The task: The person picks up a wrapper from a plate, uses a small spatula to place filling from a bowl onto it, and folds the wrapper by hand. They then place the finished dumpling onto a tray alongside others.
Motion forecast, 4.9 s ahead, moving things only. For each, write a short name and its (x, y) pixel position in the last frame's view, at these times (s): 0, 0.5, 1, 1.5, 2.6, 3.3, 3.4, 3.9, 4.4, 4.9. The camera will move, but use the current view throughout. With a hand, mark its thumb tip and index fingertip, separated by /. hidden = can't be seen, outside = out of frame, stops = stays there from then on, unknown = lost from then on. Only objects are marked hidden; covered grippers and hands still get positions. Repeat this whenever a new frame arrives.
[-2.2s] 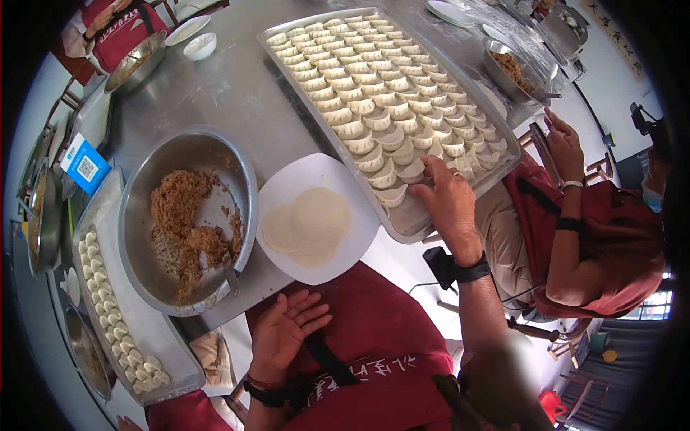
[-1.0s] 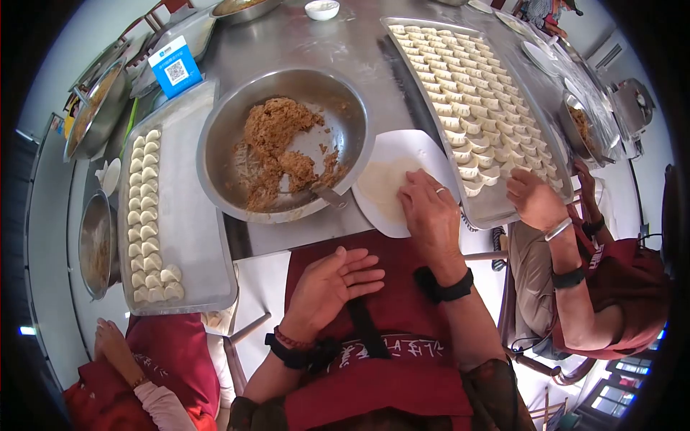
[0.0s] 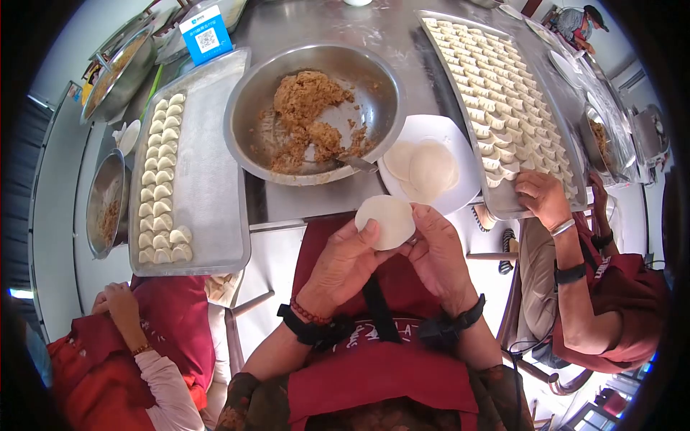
round dumpling wrapper: (385, 221) (377, 251) (350, 240) (354, 234) (325, 233) (327, 228) (328, 228) (327, 224) (322, 220) (320, 213)
small metal spatula: (357, 163) (357, 163) (357, 163) (357, 163) (357, 163) (353, 135) (354, 129) (336, 157) stops
left hand: (371, 220)/(392, 209) (367, 251)/(377, 237) (336, 237)/(351, 227) (335, 226)/(352, 219) (290, 226)/(315, 215) (289, 210)/(315, 201) (290, 209)/(316, 200) (287, 203)/(313, 194) (273, 198)/(304, 187) (266, 193)/(298, 178)
right hand: (423, 209)/(401, 204) (387, 245)/(384, 237) (366, 238)/(371, 198) (354, 259)/(345, 225) (392, 195)/(398, 175) (368, 145)/(361, 130) (361, 137)/(353, 124) (353, 167)/(345, 157) (353, 162)/(348, 156) (378, 148)/(362, 150)

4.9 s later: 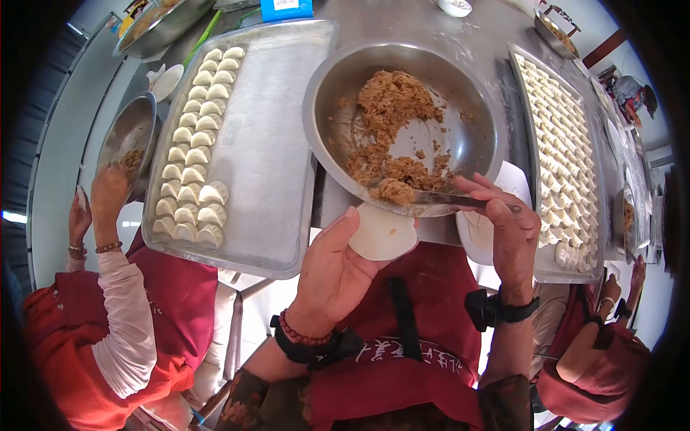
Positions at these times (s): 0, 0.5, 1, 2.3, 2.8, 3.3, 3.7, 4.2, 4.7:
round dumpling wrapper: (383, 232) (377, 238) (375, 242) (372, 244) (380, 248) (389, 228) (382, 230) (391, 226) (394, 227)
small metal spatula: (444, 199) (429, 247) (410, 277) (423, 270) (437, 256) (459, 202) (452, 213) (454, 197) (447, 207)
left hand: (351, 208)/(384, 197) (332, 211)/(384, 203) (334, 216)/(381, 210) (327, 220)/(377, 217) (333, 215)/(389, 213) (337, 199)/(397, 196) (331, 203)/(389, 198) (338, 196)/(397, 188) (343, 195)/(398, 187)
right hand: (488, 204)/(469, 198) (460, 273)/(453, 253) (422, 318)/(427, 304) (436, 308)/(440, 288) (467, 288)/(460, 266) (496, 231)/(485, 211) (504, 244)/(492, 220) (500, 225)/(486, 205) (496, 231)/(484, 209)

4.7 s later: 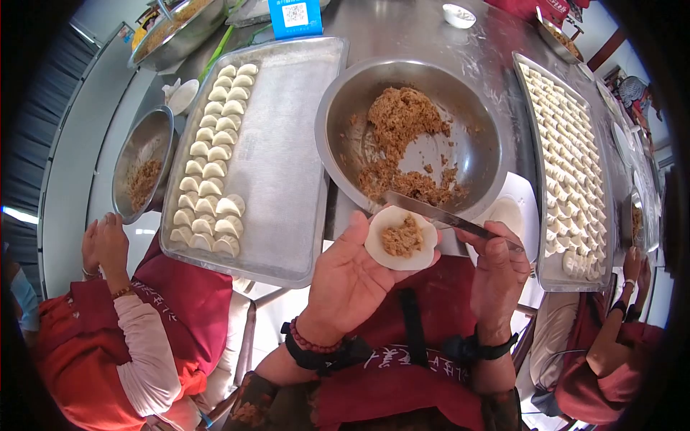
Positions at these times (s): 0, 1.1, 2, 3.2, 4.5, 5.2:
round dumpling wrapper: (401, 239) (385, 249) (381, 244) (380, 260) (399, 269) (426, 295)
small metal spatula: (451, 220) (459, 210) (434, 239) (416, 291) (437, 221) (437, 221)
left hand: (353, 210)/(405, 202) (348, 226)/(389, 222) (336, 224)/(384, 216) (337, 237)/(387, 236) (361, 244)/(410, 244) (390, 263)/(438, 268)
right hand: (498, 242)/(487, 221) (481, 215)/(479, 205) (481, 252)/(468, 241) (425, 327)/(429, 321) (453, 257)/(464, 237) (438, 314)/(446, 302)

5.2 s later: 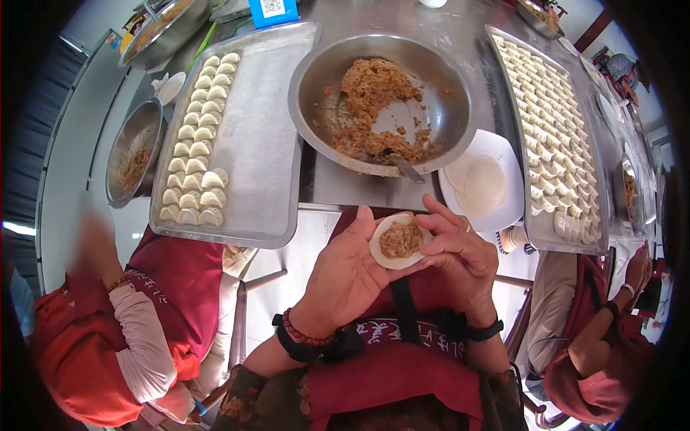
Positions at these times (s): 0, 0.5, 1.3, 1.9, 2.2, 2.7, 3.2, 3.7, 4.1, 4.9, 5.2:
round dumpling wrapper: (400, 241) (406, 251) (401, 238) (405, 248) (410, 247) (409, 253) (411, 250) (413, 256) (411, 258) (405, 263) (406, 249)
left hand: (359, 207)/(410, 213) (424, 265)/(423, 225) (401, 249)/(407, 213) (410, 260)/(414, 220) (413, 261)/(414, 218) (420, 266)/(412, 210) (414, 261)/(419, 219) (420, 261)/(424, 221) (393, 233)/(426, 226) (377, 217)/(426, 241) (373, 212)/(427, 233)
right hand: (417, 263)/(423, 248) (418, 259)/(423, 251) (426, 244)/(433, 207) (432, 242)/(420, 230) (433, 244)/(427, 232) (425, 249)/(419, 232) (425, 254)/(425, 239) (421, 258)/(417, 241) (422, 256)/(424, 247) (414, 262)/(414, 253) (410, 253)/(412, 242)

